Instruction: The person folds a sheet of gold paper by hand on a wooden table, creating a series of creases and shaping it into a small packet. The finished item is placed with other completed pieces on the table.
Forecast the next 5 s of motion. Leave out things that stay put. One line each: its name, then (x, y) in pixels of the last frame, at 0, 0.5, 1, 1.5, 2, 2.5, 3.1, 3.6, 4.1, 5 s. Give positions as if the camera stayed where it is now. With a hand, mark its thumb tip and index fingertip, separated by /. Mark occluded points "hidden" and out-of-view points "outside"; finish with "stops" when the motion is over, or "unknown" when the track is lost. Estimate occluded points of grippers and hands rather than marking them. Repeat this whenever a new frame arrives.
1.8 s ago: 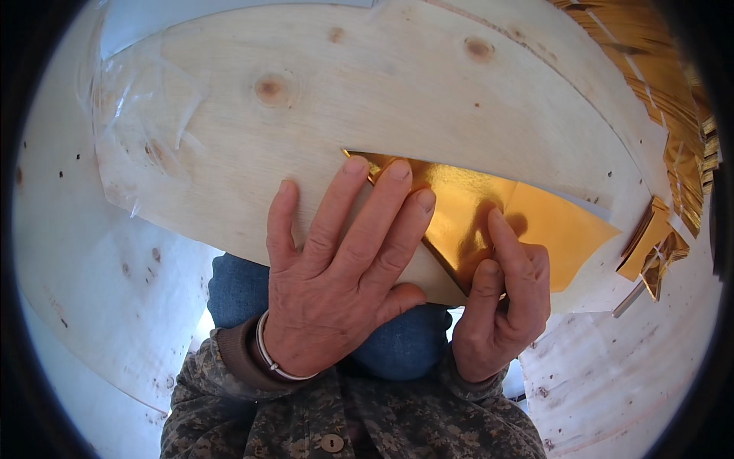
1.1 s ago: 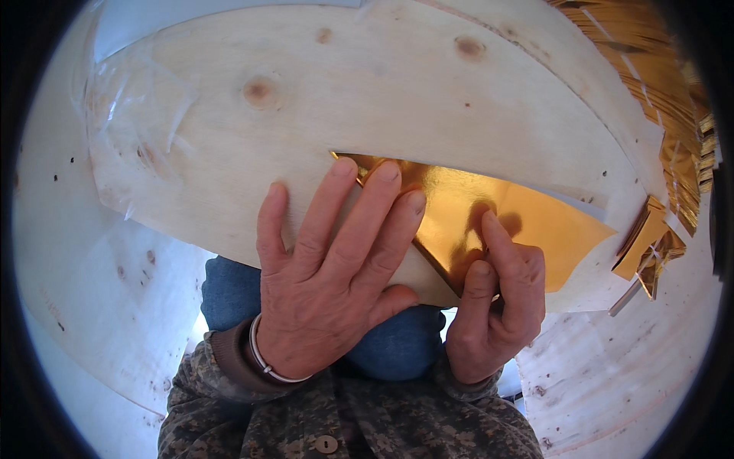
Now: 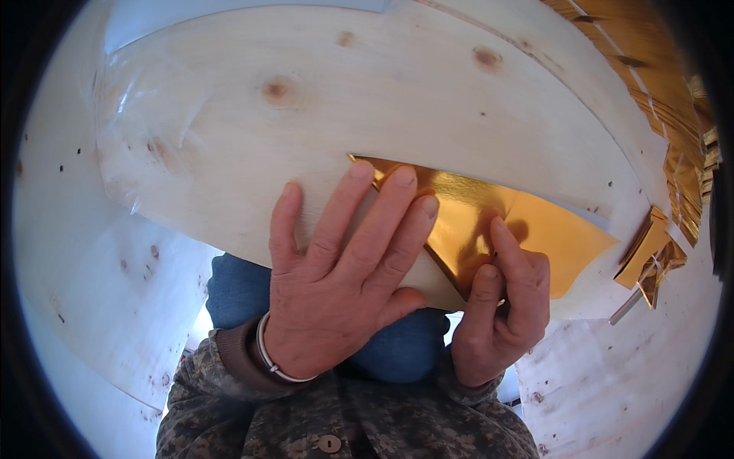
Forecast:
gold foil paper sheet: (493, 224) (490, 226) (491, 225) (496, 222) (507, 228) (519, 222) (526, 200) stops
right hand: (486, 265)/(496, 219) (487, 262)/(494, 218) (486, 261)/(495, 218) (488, 261)/(496, 216) (484, 245)/(498, 214) (503, 221)/(492, 190) (513, 189)/(492, 154) (507, 192)/(492, 156) stops

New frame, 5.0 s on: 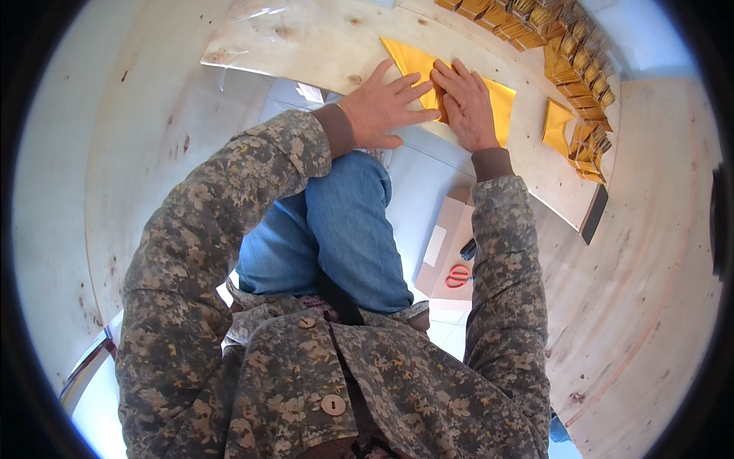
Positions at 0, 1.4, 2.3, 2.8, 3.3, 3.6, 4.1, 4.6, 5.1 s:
gold foil paper sheet: (453, 86) (450, 87) (442, 88) (439, 88) (441, 83) (446, 89) (452, 94) (450, 92) (452, 105)
left hand: (398, 139)/(434, 113) (397, 86)/(373, 36) (425, 144)/(414, 84) (420, 117)/(399, 80) (416, 114)/(391, 65) (412, 115)/(392, 58) (411, 126)/(419, 67) (411, 127)/(419, 85) (416, 110)/(405, 115)
right hand: (445, 94)/(433, 73) (429, 114)/(436, 75) (428, 117)/(436, 89) (428, 121)/(438, 98) (428, 117)/(437, 91) (430, 116)/(435, 84) (444, 100)/(433, 77) (442, 97)/(432, 74) (436, 110)/(436, 97)

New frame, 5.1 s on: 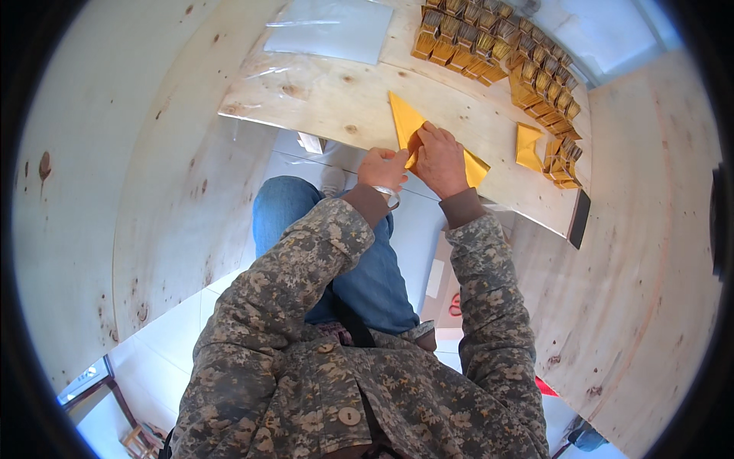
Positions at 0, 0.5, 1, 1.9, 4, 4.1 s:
gold foil paper sheet: (434, 143) (419, 162) (400, 142) (411, 124) stops
left hand: (404, 151)/(395, 157) (392, 133)/(393, 129) (409, 110)/(415, 114) (357, 161)/(381, 115) (374, 117)/(368, 111) (374, 117)/(369, 111)
right hand: (421, 150)/(419, 139) (432, 161)/(425, 142) (442, 148)/(436, 131) (442, 162)/(449, 146) (411, 124)/(416, 121) (411, 125)/(417, 121)

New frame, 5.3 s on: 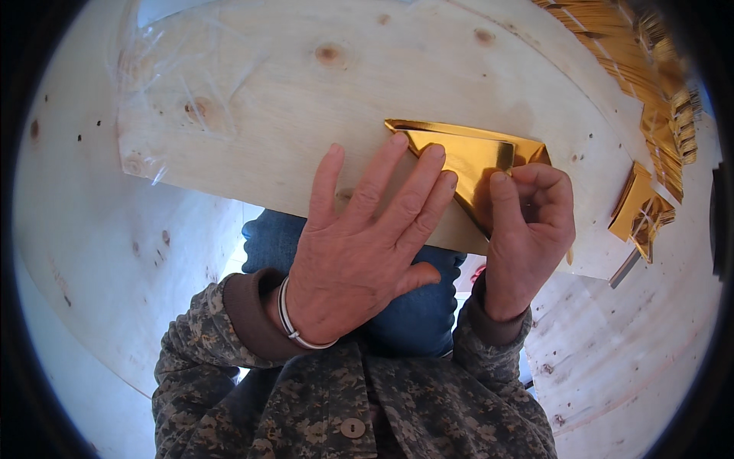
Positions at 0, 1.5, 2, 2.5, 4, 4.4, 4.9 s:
left hand: (445, 275)/(438, 178) (445, 264)/(445, 178) (447, 266)/(443, 181) (445, 264)/(434, 176) (441, 262)/(428, 174) (441, 262)/(425, 177) (449, 256)/(437, 180)
right hand: (497, 172)/(514, 174) (509, 166)/(521, 172) (512, 164)/(521, 171) (501, 167)/(518, 173) (496, 166)/(513, 170) (493, 167)/(510, 171) (505, 165)/(518, 172)

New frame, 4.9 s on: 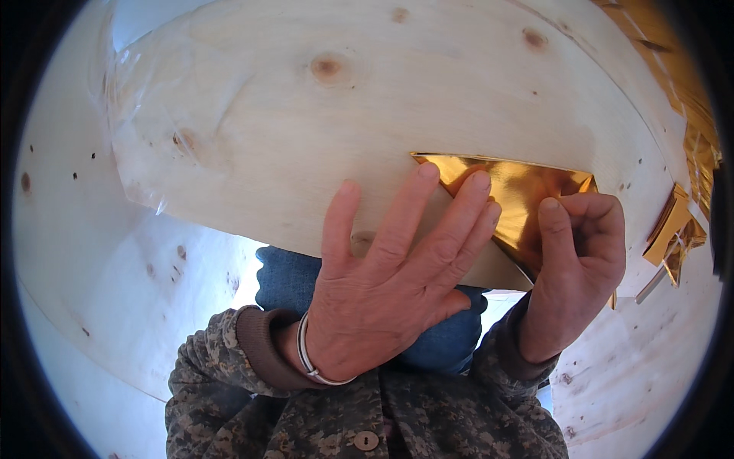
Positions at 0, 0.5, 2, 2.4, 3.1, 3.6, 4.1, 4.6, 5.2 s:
gold foil paper sheet: (520, 201) (519, 204) (514, 203) (512, 202) (515, 202) (527, 197) (559, 224) (558, 209) (557, 196)
left hand: (480, 297)/(472, 210) (480, 297)/(470, 210) (474, 299)/(462, 206) (468, 299)/(460, 203) (476, 296)/(462, 202) (461, 287)/(482, 194) (443, 255)/(492, 184) (436, 219)/(489, 164) (429, 198)/(493, 152)
right hand: (549, 197)/(564, 206) (548, 198)/(562, 209) (539, 200)/(556, 209) (537, 198)/(553, 209) (544, 196)/(560, 207) (550, 185)/(555, 190) (497, 262)/(521, 216) (435, 233)/(498, 193) (445, 227)/(499, 184)

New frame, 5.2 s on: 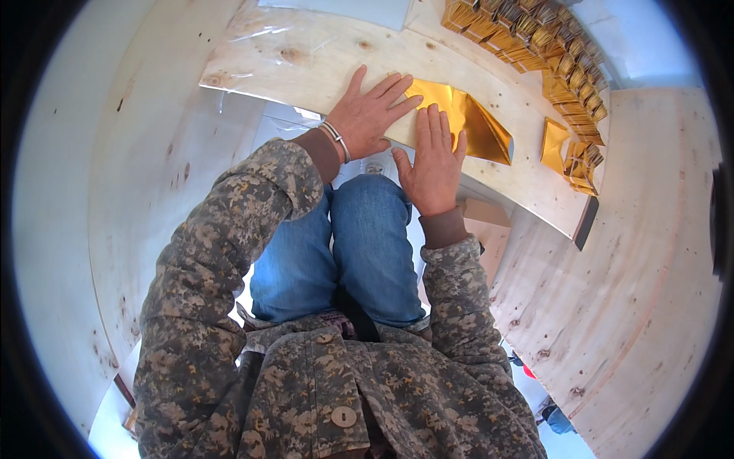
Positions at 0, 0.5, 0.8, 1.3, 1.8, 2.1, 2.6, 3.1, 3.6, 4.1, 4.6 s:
left hand: (386, 142)/(419, 98) (384, 139)/(418, 96) (381, 135)/(413, 92) (380, 131)/(412, 88) (397, 156)/(426, 105) (404, 158)/(426, 113) (419, 167)/(438, 120) (418, 166)/(442, 125) (417, 174)/(444, 138) (413, 169)/(442, 132) (412, 166)/(444, 132)
right hand: (398, 147)/(424, 112) (443, 118)/(439, 98) (452, 117)/(440, 100) stops

